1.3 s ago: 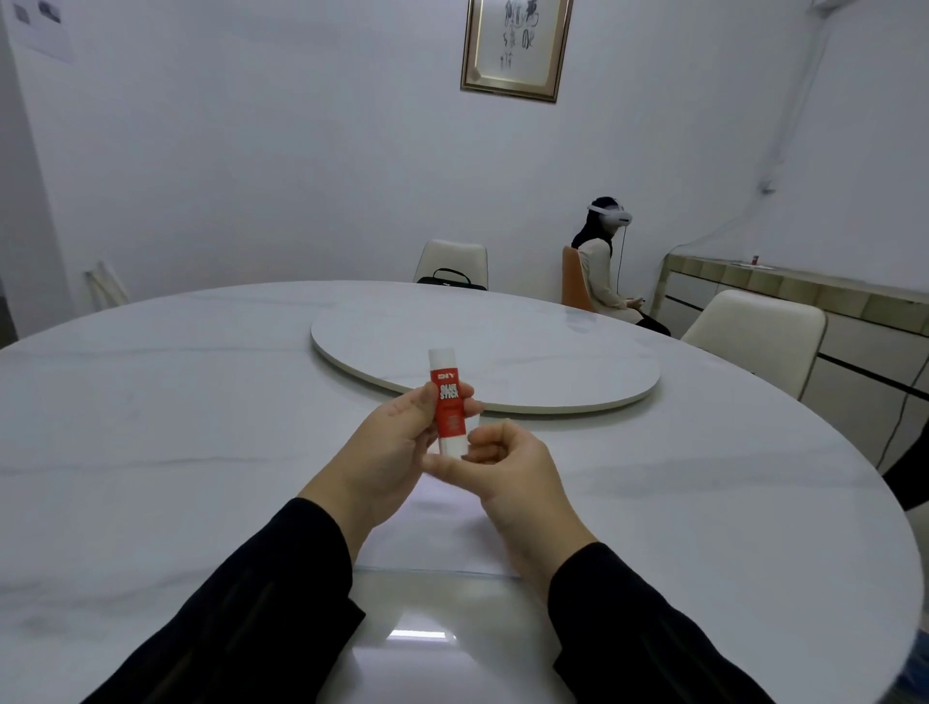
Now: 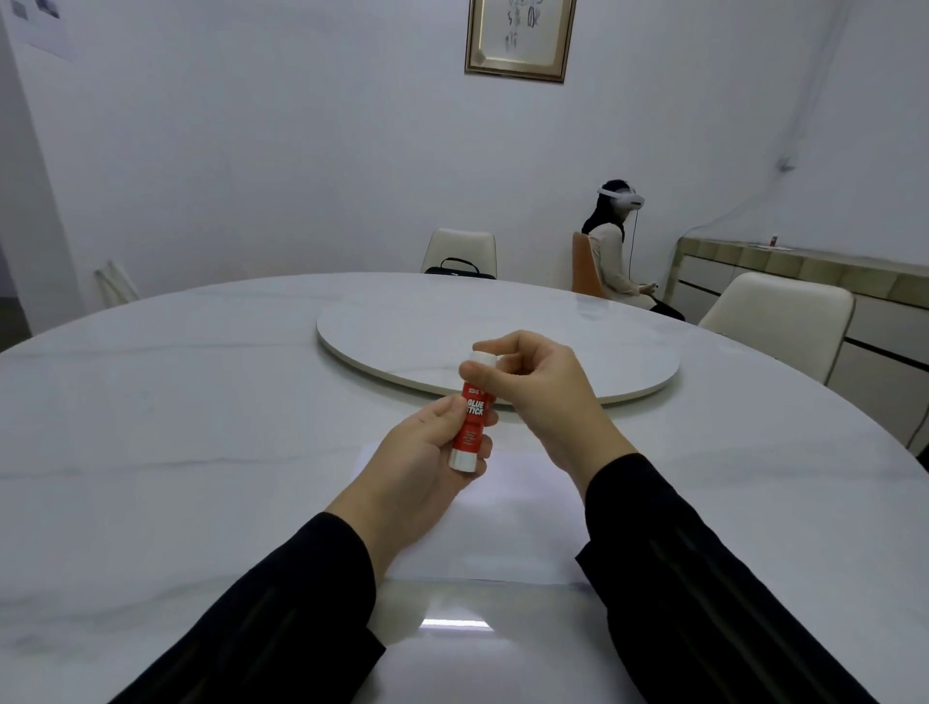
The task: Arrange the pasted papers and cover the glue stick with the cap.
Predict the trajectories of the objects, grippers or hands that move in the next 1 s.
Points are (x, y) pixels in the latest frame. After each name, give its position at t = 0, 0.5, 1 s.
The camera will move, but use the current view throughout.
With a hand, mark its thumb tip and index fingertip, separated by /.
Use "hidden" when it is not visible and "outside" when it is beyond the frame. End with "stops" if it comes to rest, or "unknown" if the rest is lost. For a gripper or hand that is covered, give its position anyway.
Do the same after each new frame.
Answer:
right hand: (467, 358)/(468, 352) (484, 342)/(484, 326) (471, 356)/(473, 348)

